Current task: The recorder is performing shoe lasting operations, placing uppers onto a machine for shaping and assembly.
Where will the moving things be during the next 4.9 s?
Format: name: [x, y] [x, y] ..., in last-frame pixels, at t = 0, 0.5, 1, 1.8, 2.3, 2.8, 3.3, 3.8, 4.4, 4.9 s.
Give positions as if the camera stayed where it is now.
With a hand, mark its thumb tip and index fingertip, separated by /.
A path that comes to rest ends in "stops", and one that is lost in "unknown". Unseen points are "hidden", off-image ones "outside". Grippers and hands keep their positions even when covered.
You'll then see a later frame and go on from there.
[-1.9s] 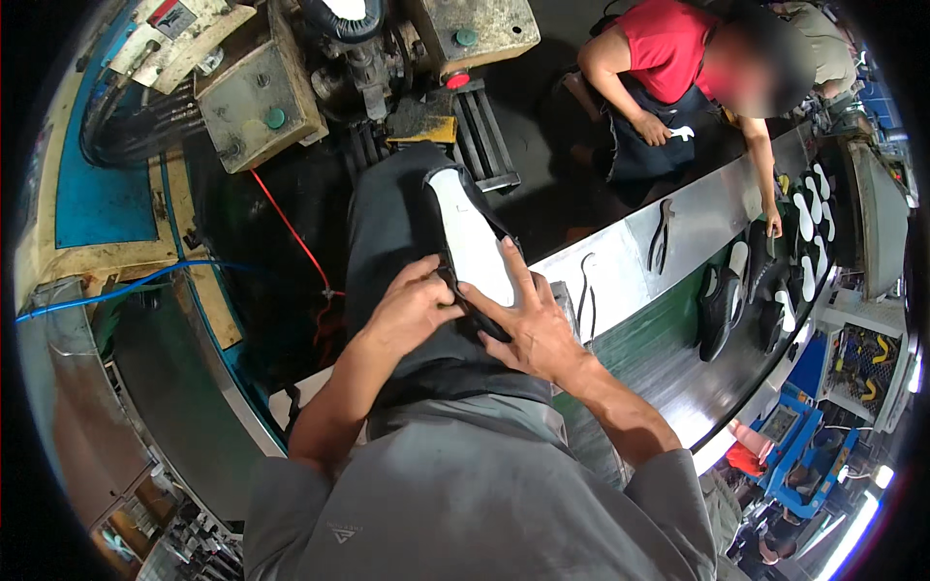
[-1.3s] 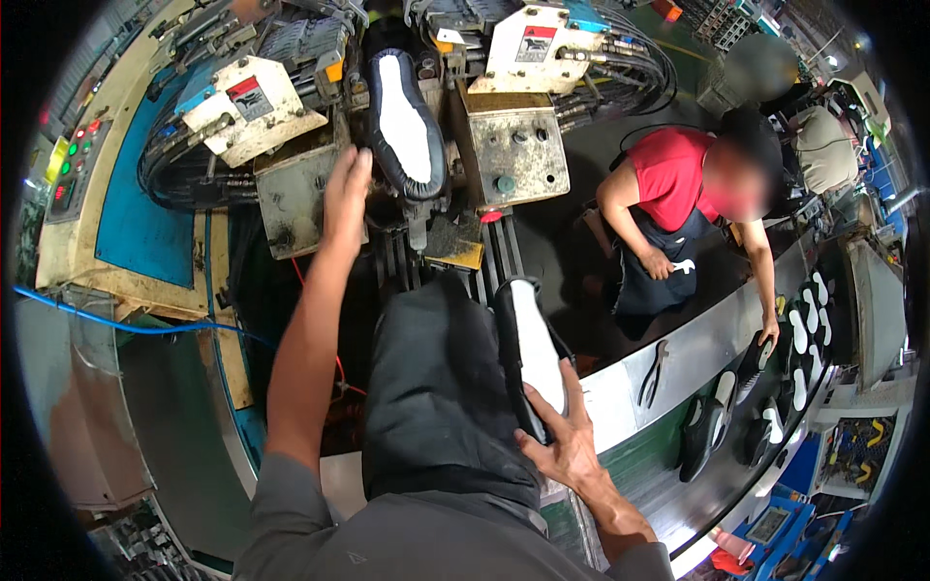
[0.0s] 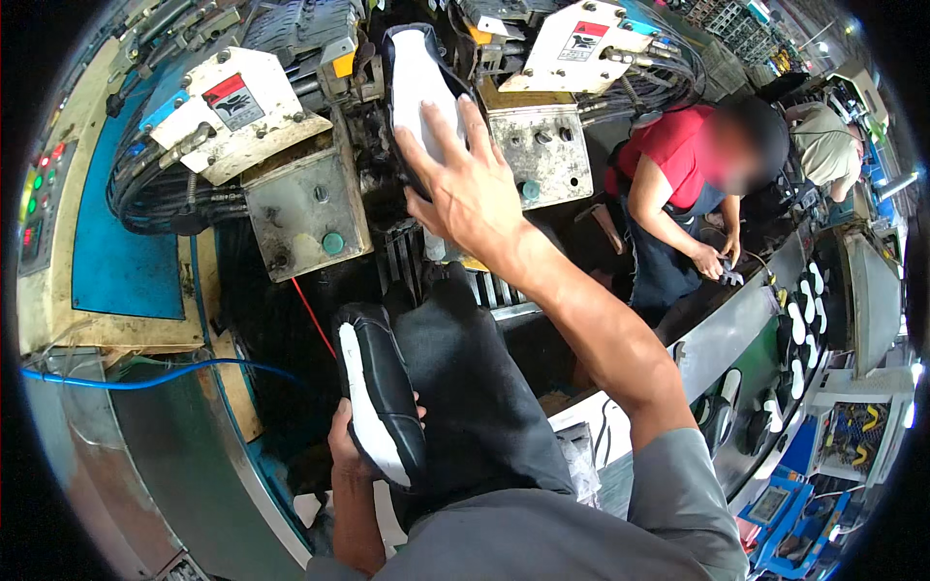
black shoe with white insole: [378, 395] [386, 363] [402, 340] [338, 419] hidden hidden hidden hidden hidden hidden
black shoe with white insole: [427, 109] [408, 27] hidden hidden hidden [475, 49] [475, 49] [475, 49] hidden hidden
black shoe with white insole: [716, 424] hidden hidden hidden hidden [697, 432] [678, 458] [601, 443] [529, 458] [517, 414]
left hand: [341, 394]/[392, 378] [349, 338]/[395, 339] [370, 326]/[400, 319] [329, 443]/[334, 425] [254, 379]/[251, 362] [392, 341]/[393, 329] [547, 377]/[546, 366] [585, 330]/[597, 333] [490, 385]/[501, 365] [478, 474]/[486, 418]
right hand: [412, 191]/[399, 129] [390, 81]/[386, 34] [393, 97]/[401, 45] [506, 371]/[497, 348] [572, 398]/[566, 387] [681, 468]/[698, 467] [647, 477]/[643, 475] [569, 472]/[579, 433] [519, 465]/[539, 402] [515, 434]/[555, 378]

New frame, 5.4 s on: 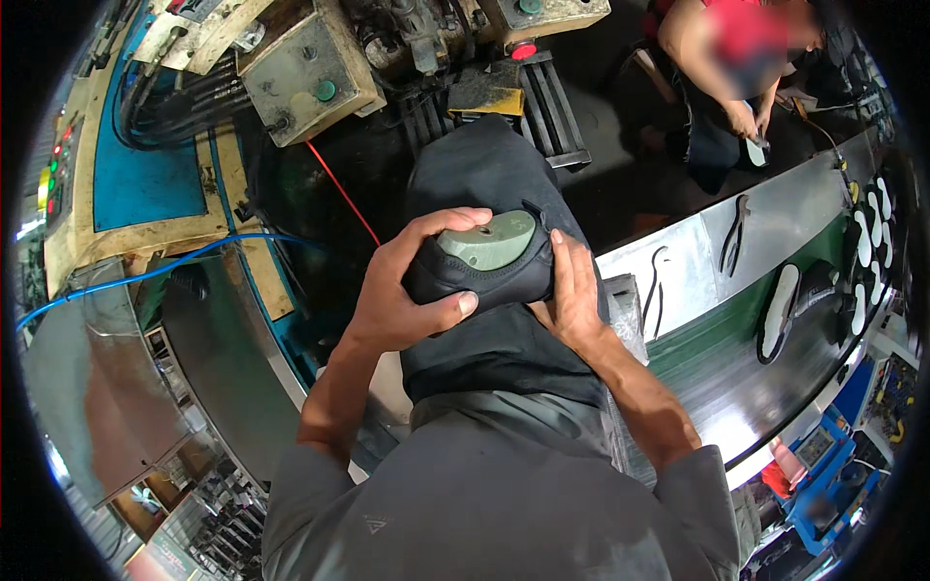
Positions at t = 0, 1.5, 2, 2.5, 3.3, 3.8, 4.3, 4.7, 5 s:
black shoe with white insole: hidden outside [230, 161] [288, 196] [367, 106] [340, 118] [299, 283] hidden hidden
black shoe with white insole: [482, 261] outside outside outside hidden hidden outside stops
left hand: [467, 301]/[471, 222] outside [230, 213]/[304, 164] [298, 224]/[342, 190] [360, 147]/[380, 138] [366, 153]/[366, 126] [306, 285]/[308, 274] [225, 279]/[211, 272] [456, 174]/[460, 159]
right hand: [531, 298]/[551, 231] [556, 147]/[536, 68] outside outside outside [381, 70]/[408, 59] [485, 179]/[484, 168] [609, 223]/[598, 209] [716, 348]/[726, 349]

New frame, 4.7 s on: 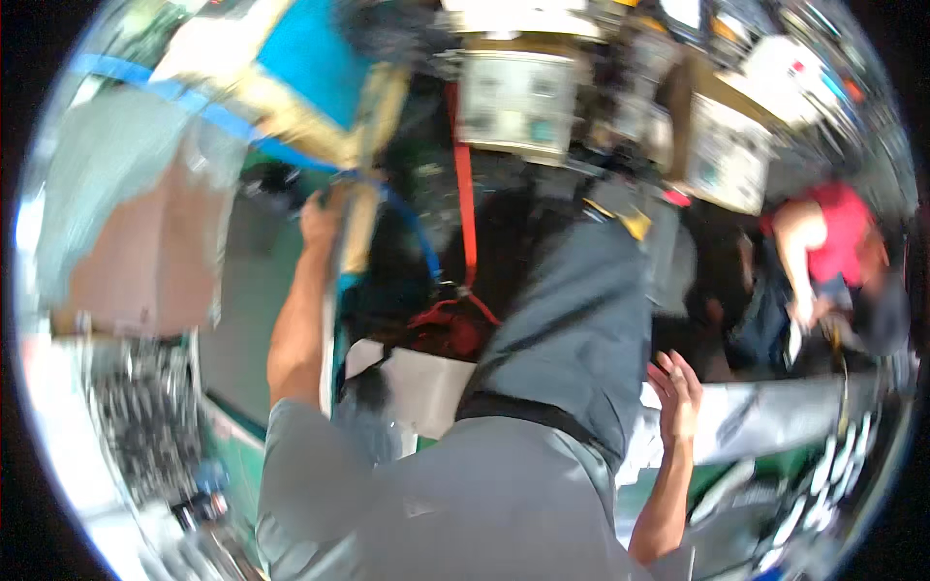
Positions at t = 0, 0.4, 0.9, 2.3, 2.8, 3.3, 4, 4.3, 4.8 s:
black shoe with white insole: [722, 489] [722, 489] [718, 479] [618, 353] [630, 353] [642, 350] [647, 360] [634, 359] [643, 351]
left hand: [316, 207]/[305, 190] [585, 264]/[590, 253] [567, 260]/[570, 253] [605, 288]/[613, 261] [620, 297]/[620, 266] [614, 292]/[622, 268] [631, 297]/[637, 279] [630, 301]/[635, 284] [589, 361]/[591, 325]
right hand: [670, 361]/[663, 346] [676, 488]/[681, 492] [709, 473]/[725, 483] [621, 320]/[650, 281] [615, 316]/[645, 280] [659, 334]/[657, 290] [646, 321]/[654, 282] [643, 316]/[648, 283] [593, 398]/[630, 360]

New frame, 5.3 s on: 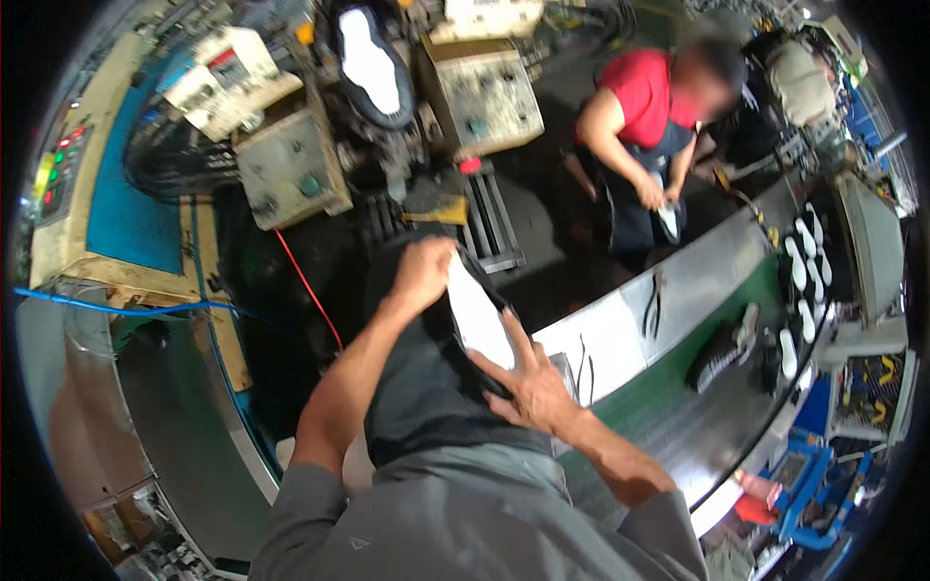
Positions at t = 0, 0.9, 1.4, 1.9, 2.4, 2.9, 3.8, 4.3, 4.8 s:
black shoe with white insole: [372, 65] [372, 65] [369, 56] [260, 166] [311, 271] [330, 232] [377, 229] [392, 294] [215, 383]
black shoe with white insole: [478, 317] [483, 307] [508, 195] [365, 46] [361, 54] [353, 13] hidden hidden outside
left hand: [449, 254]/[456, 247] [454, 307]/[453, 293] [356, 49]/[369, 57] [234, 258]/[314, 233] [298, 307]/[357, 293] [312, 273]/[365, 275] [381, 255]/[381, 241] [405, 338]/[382, 293] [243, 371]/[216, 372]
right hand: [494, 397]/[471, 354] [491, 388]/[484, 325] [507, 301]/[504, 236] [372, 118]/[358, 67] [365, 125]/[350, 77] [347, 66]/[337, 26] [418, 168]/[419, 160] [395, 252]/[431, 221] [501, 281]/[494, 275]

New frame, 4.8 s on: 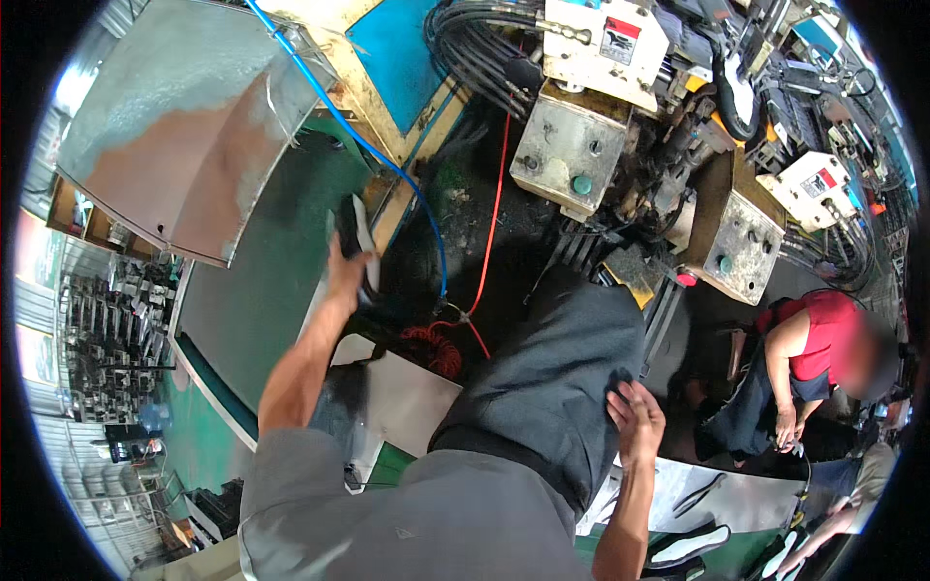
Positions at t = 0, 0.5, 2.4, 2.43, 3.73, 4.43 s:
black shoe with white insole: [687, 546] [687, 546] [617, 434] [616, 432] [624, 418] [639, 407]
left hand: [379, 253]/[353, 228] [542, 283]/[552, 270] [643, 349]/[658, 343] [643, 350]/[656, 345] [653, 370]/[662, 347] [647, 344]/[656, 347]
right hand: [639, 397]/[636, 386] [612, 507]/[616, 506] [632, 370]/[660, 356] [630, 371]/[657, 356] [622, 410]/[651, 391] [574, 459]/[599, 421]

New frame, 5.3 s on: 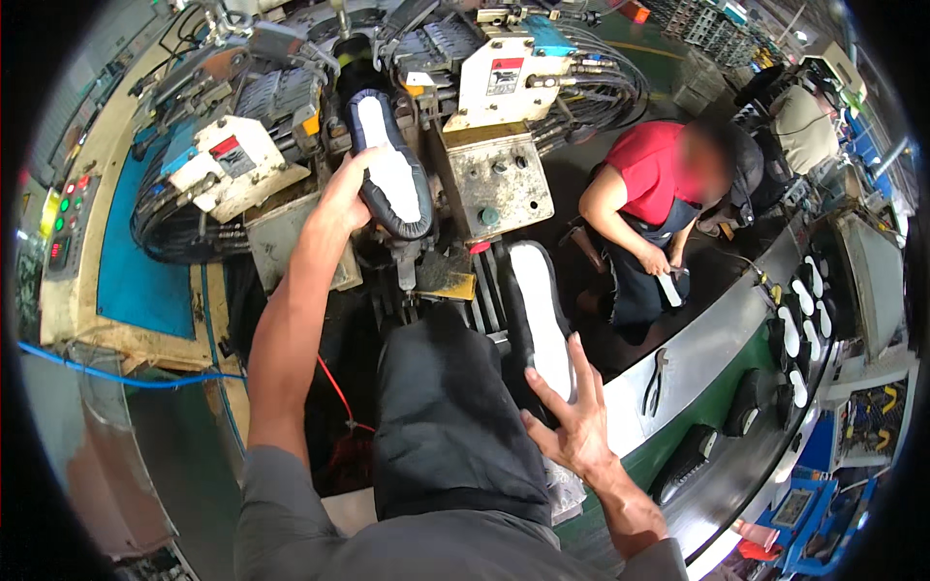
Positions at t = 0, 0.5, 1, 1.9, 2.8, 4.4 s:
black shoe with white insole: [388, 163] [304, 319] [371, 391] [373, 380] [386, 382] [260, 431]
black shoe with white insole: [541, 322] [395, 142] [379, 151] [415, 167] [387, 114] [366, 83]
left hand: [379, 144]/[386, 147] [268, 344]/[339, 318] [349, 385]/[376, 380] [366, 390]/[371, 374] [377, 397]/[384, 375] [262, 433]/[254, 422]
right hand: [529, 415]/[527, 374] [400, 222]/[380, 172] [386, 224]/[368, 175] [416, 283]/[417, 270] [378, 171]/[371, 127] [412, 399]/[409, 377]

